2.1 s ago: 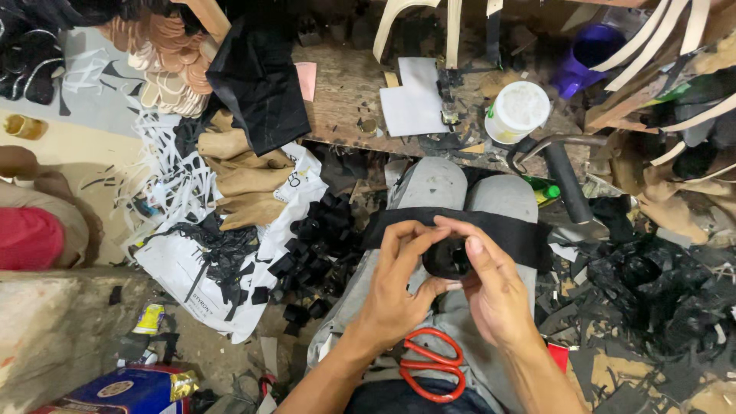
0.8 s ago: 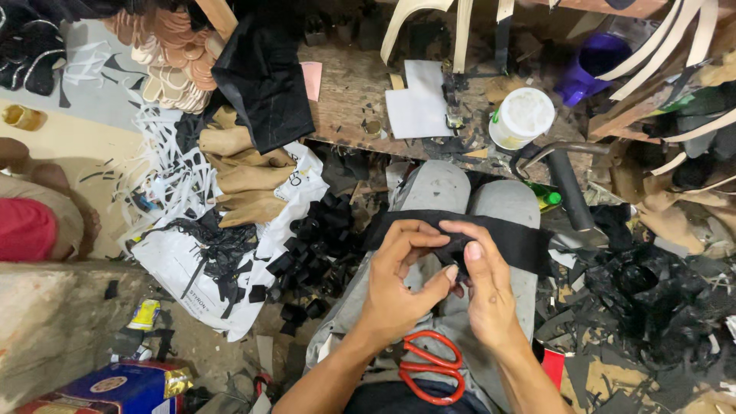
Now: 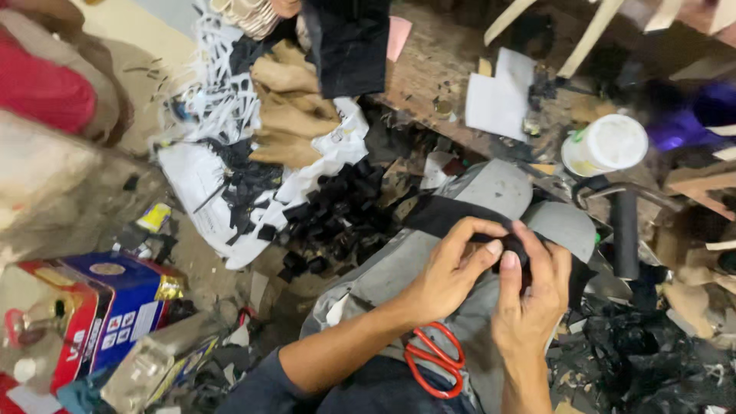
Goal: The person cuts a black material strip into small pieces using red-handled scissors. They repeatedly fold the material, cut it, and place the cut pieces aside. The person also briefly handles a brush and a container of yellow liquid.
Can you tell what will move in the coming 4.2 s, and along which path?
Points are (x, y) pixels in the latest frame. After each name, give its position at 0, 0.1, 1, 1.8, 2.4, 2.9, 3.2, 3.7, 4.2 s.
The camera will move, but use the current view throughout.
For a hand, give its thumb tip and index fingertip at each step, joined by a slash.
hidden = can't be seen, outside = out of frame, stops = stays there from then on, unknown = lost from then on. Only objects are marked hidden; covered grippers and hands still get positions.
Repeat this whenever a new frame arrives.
black fabric-covered heel block: (511, 250) (495, 241) hidden hidden hidden hidden hidden hidden hidden
black fabric strip: (489, 228) (489, 228) (489, 228) (532, 265) (547, 276) (554, 307) (562, 304) (581, 299) (607, 290)
dark gray heel block: hidden hidden hidden hidden hidden hidden hidden outside (559, 217)
left hand: (498, 248)/(501, 234) (493, 249)/(495, 221) (347, 206)/(345, 198) (494, 256)/(501, 239) (529, 272)/(535, 261) (454, 83)/(460, 59) outside outside (548, 232)/(556, 191)
right hand: (502, 255)/(517, 224) (477, 262)/(515, 218) (486, 281)/(489, 260) (529, 273)/(508, 251) (580, 291)/(565, 256) (581, 291)/(592, 282) (574, 302)/(586, 297) (586, 305)/(601, 300) (627, 280)/(673, 265)

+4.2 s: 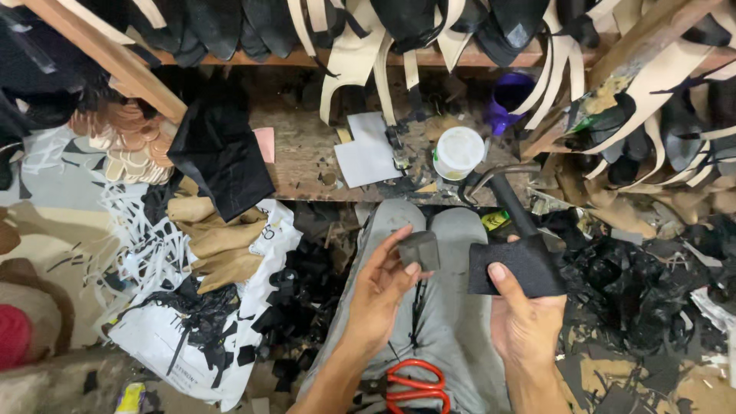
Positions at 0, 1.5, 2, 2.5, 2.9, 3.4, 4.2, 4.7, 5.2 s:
black fabric strip: (515, 268) (473, 283) (456, 282) (450, 289) (449, 297) (462, 283) (475, 296) (465, 294) (462, 297)
dark gray heel block: (420, 250) (416, 279) (405, 271) (402, 269) (401, 280) (413, 283) (423, 301) (419, 294) (420, 307)
left hand: (415, 267)/(410, 229) (428, 293)/(415, 256) (411, 287)/(401, 241) (405, 285)/(401, 250) (410, 304)/(384, 249) (418, 308)/(408, 265) (416, 329)/(409, 276) (418, 318)/(410, 269) (420, 331)/(399, 266)
right hand: (494, 271)/(518, 242) (448, 285)/(467, 260) (425, 290)/(442, 253) (413, 299)/(431, 253) (436, 287)/(455, 268) (431, 282)/(441, 269) (456, 290)/(465, 278) (440, 291)/(448, 278) (454, 293)/(459, 281)

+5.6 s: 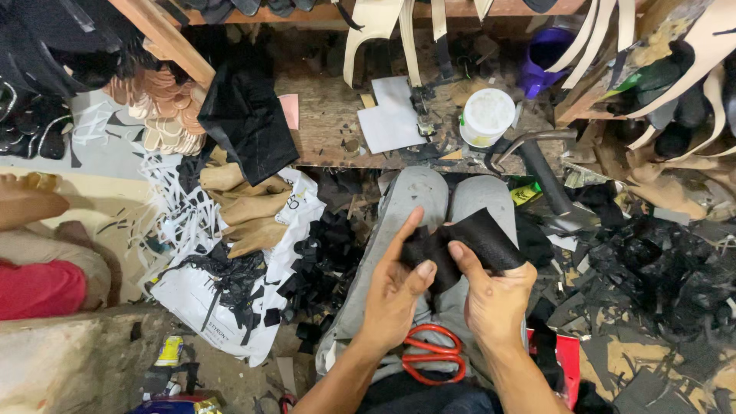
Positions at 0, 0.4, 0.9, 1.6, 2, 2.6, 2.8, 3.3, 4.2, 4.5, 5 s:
black fabric strip: (467, 246) (470, 255) (469, 257) (447, 233) (458, 257) (449, 250) (447, 253) (444, 245) (493, 251) (472, 243) (478, 256)
dark gray heel block: (430, 253) (434, 262) (428, 256) (417, 248) (442, 265) (440, 262) (443, 263) (439, 248) (443, 261) (429, 249) (425, 247)
left hand: (434, 267)/(419, 213) (448, 274)/(418, 210) (421, 248)/(428, 214) (425, 254)/(404, 205) (458, 284)/(441, 223) (453, 280)/(437, 226) (455, 279)/(443, 231) (442, 260)/(429, 212) (442, 277)/(434, 226) (424, 261)/(420, 214) (428, 256)/(401, 204)
right hand: (452, 249)/(460, 232) (455, 259)/(468, 233) (444, 253)/(458, 240) (503, 253)/(492, 252) (463, 257)/(472, 256) (446, 264)/(461, 260) (446, 246)/(458, 252) (486, 268)/(419, 266) (477, 247)/(498, 235) (444, 244)/(447, 240) (446, 252)/(464, 237)

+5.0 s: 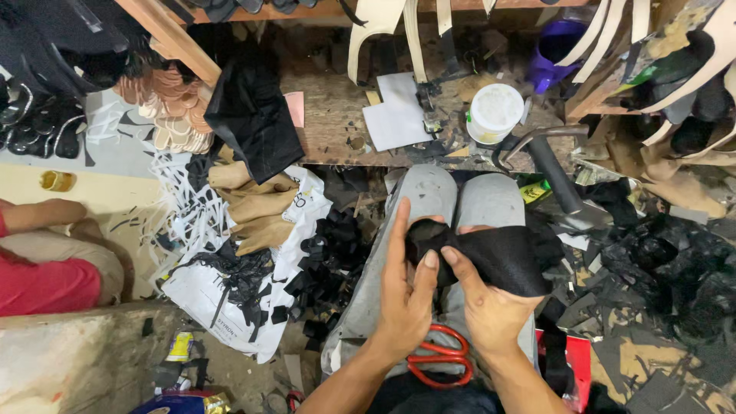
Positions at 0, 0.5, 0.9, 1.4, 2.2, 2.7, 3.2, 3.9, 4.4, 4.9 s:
black fabric strip: (483, 255) (485, 262) (485, 255) (485, 246) (448, 228) (399, 231) (431, 264) (431, 266) (440, 256) (418, 232)
dark gray heel block: (429, 246) (433, 251) (435, 248) (432, 248) (420, 244) (393, 242) (421, 276) (417, 293) (421, 300) (376, 260)
red-handled scissors: (431, 355) (431, 355) (431, 355) (431, 355) (431, 355) (508, 346) (535, 329) (511, 333) (499, 327) (478, 375)
left hand: (431, 256)/(405, 203) (434, 259)/(418, 199) (442, 261)/(423, 201) (435, 264)/(415, 204) (406, 256)/(418, 224) (385, 266)/(393, 218) (409, 308)/(418, 256) (407, 318)/(422, 260) (410, 325)/(420, 264) (379, 291)/(379, 234)
right hand: (450, 251)/(468, 236) (460, 253)/(469, 243) (459, 248)/(468, 241) (453, 240)/(463, 242) (465, 306)/(467, 307) (505, 367)/(501, 326) (538, 367)/(541, 301) (506, 378)/(523, 332) (503, 369)/(517, 336) (499, 402)/(485, 367)

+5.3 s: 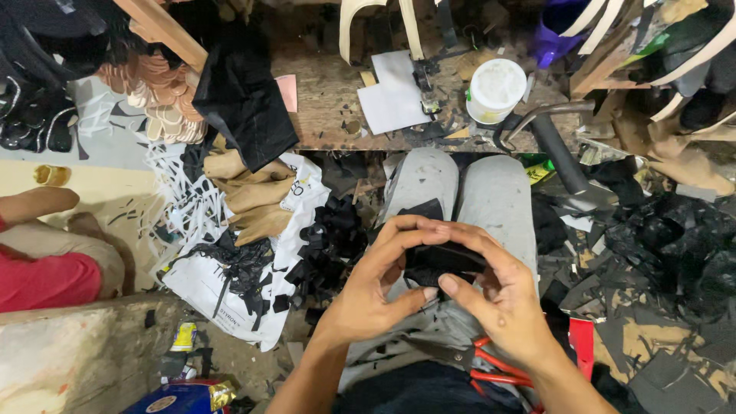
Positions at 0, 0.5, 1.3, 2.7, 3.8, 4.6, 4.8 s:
dark gray heel block: (437, 263) (439, 251) (402, 235) (377, 230) (377, 230) (386, 238) (384, 238)
red-handled scissors: (477, 362) (477, 362) (477, 362) (436, 282) (438, 281) (446, 287) (449, 289)
left hand: (432, 299)/(443, 240) (429, 255)/(438, 225) (401, 235)/(394, 199) (391, 241)/(361, 225) (399, 250)/(359, 219) (402, 257)/(372, 238) (400, 257)/(371, 239)
right hand: (444, 283)/(446, 227) (446, 253)/(443, 228) (469, 265)/(467, 246) (415, 307)/(443, 246) (420, 312)/(442, 265) (426, 315)/(445, 273) (440, 303)/(459, 307)

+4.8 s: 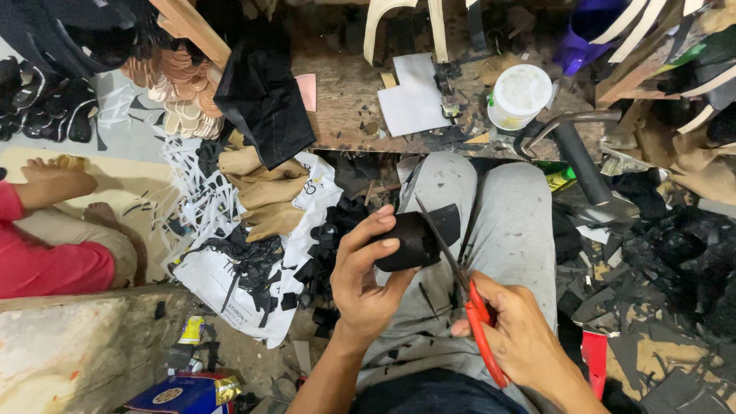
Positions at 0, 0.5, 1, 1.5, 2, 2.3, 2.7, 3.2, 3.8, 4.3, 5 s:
dark gray heel block: (407, 241) (377, 226) (437, 269) (450, 272) (442, 249) (453, 260) (452, 259) (451, 265) (456, 257) (450, 249) (434, 232)
red-handled scissors: (469, 297) (470, 340) (462, 357) stops
left hand: (422, 261)/(395, 242) (368, 246)/(368, 204) (436, 301)/(428, 250) (451, 301)/(439, 260) (457, 274)/(427, 253) (449, 284)/(441, 232) (452, 280)/(444, 240) (446, 294)/(449, 237) (468, 281)/(438, 238) (461, 271)/(437, 234) (400, 229)/(430, 205)
right hand: (459, 310)/(477, 315) (465, 354)/(469, 323) (492, 250)/(453, 242) (470, 251)/(443, 248) (469, 256)/(448, 217) (487, 252)/(450, 226) (478, 248)/(447, 229) (472, 256)/(449, 233) (477, 236)/(446, 231) (471, 252)/(448, 222) (464, 270)/(470, 236)

